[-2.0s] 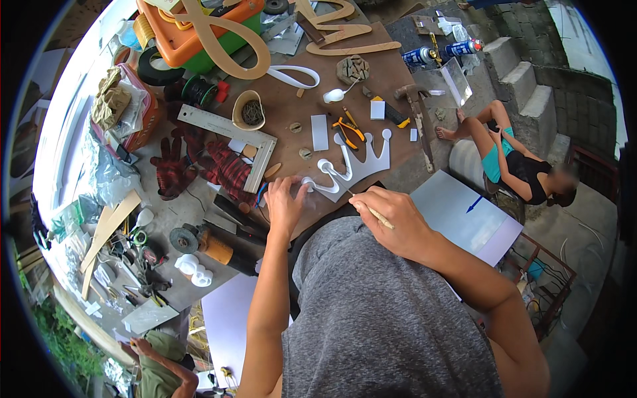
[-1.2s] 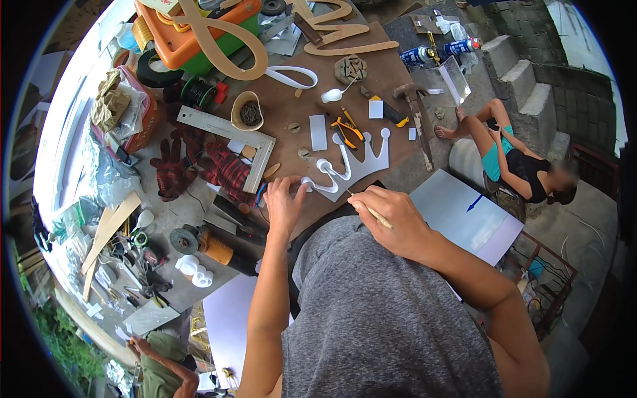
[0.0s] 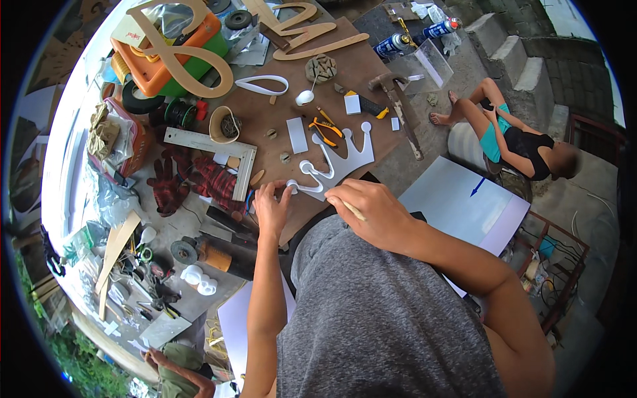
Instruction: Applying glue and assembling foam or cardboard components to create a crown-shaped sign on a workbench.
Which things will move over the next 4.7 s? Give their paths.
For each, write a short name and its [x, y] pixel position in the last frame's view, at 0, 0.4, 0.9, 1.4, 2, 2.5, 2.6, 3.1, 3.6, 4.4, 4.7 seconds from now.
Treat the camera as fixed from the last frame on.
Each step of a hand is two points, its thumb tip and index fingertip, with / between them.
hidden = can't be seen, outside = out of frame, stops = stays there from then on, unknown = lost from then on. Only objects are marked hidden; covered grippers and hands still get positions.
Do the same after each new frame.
thin wooden-handled tool with metal tip: [337, 198] [445, 152] [452, 90] [430, 64] [420, 62] [420, 62] [418, 59] [416, 59] [436, 65] stops
yellow and black utility knife: [365, 103] [365, 103] [365, 103] [365, 103] [365, 103] [365, 103] [365, 103] [365, 103] [365, 103] [376, 107] [365, 173]
left hand: [290, 188]/[283, 184] [274, 192]/[267, 185] [270, 210]/[263, 207] [275, 246]/[270, 247] [293, 249]/[287, 248] [296, 249]/[290, 248] [297, 249]/[290, 248] [298, 252]/[292, 251] [304, 247]/[298, 247] [297, 228]/[291, 223] [315, 220]/[310, 216]
right hand: [336, 203]/[337, 198] [470, 197]/[454, 181] [453, 109]/[447, 103] [426, 68]/[427, 63] [418, 68]/[418, 63] [419, 69]/[420, 62] [417, 69]/[419, 61] [415, 69]/[419, 60] [395, 93]/[396, 83] [381, 122]/[380, 105] [369, 184]/[362, 166]

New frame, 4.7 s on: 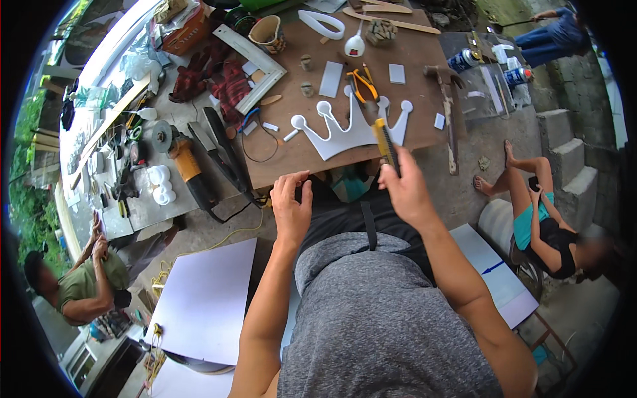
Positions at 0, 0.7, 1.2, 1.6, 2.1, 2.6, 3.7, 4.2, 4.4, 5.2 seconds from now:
yellow and black utility knife: [386, 146] [343, 146] [343, 141] [342, 139] [342, 140] [341, 138] stops
left hand: [306, 183]/[303, 174] [308, 152]/[298, 133] [317, 141]/[302, 118] [318, 140]/[303, 119] [318, 140]/[303, 119] [320, 140]/[304, 119] [324, 139]/[306, 120] stops
right hand: [386, 164]/[386, 144] [350, 162]/[355, 134] [345, 160]/[350, 129] [346, 160]/[349, 129] [346, 160]/[350, 129] [345, 158]/[348, 127] [347, 158]/[349, 126] stops

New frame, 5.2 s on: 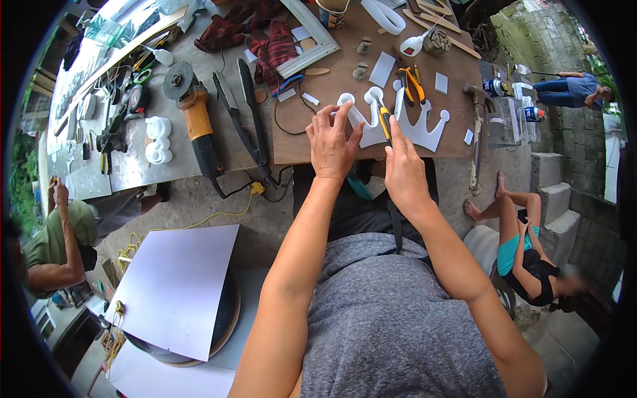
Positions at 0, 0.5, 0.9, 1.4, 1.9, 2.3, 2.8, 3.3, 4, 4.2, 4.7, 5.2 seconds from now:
yellow and black utility knife: [386, 124] [386, 125] [385, 125] [384, 127] [380, 129] [377, 131] [375, 133] [374, 134] [386, 152] [400, 166] [404, 178] [405, 179]
left hand: [362, 126]/[350, 102] [362, 127]/[349, 103] [362, 127]/[349, 103] [361, 127]/[349, 104] [354, 129]/[343, 106] [350, 130]/[341, 107] [347, 130]/[337, 107] [346, 130]/[336, 108] [346, 130]/[337, 108] [344, 128]/[336, 106] [401, 168]/[409, 158] [404, 179]/[411, 166]
right hand: [387, 150]/[396, 116] [387, 151]/[396, 118] [386, 150]/[395, 117] [384, 154]/[395, 119] [377, 158]/[388, 124] [377, 161]/[386, 126] [376, 165]/[384, 127] [376, 167]/[384, 130] [385, 177]/[398, 147] [401, 195]/[407, 164] [412, 193]/[396, 181] [413, 188]/[398, 197]

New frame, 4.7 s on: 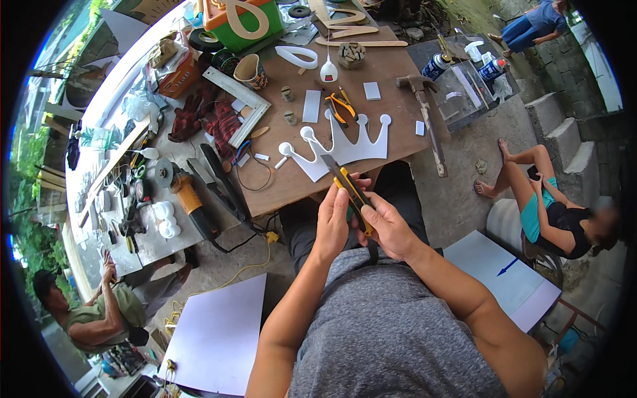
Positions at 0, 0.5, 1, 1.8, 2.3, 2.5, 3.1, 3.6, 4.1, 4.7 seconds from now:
yellow and black utility knife: [352, 195] [354, 196] [350, 200] [347, 200] [351, 201] [355, 187] [342, 175] [331, 166] stops
left hand: [342, 188]/[355, 175] [348, 197]/[358, 182] [335, 196]/[350, 181] [334, 199]/[352, 186] [344, 204]/[361, 193] [330, 194]/[332, 179] [307, 164]/[293, 151] stops
right hand: [363, 206]/[348, 200] [363, 202]/[354, 213] [356, 209]/[340, 205] [357, 220]/[346, 214] [356, 212]/[345, 209] [356, 204]/[356, 181] unknown

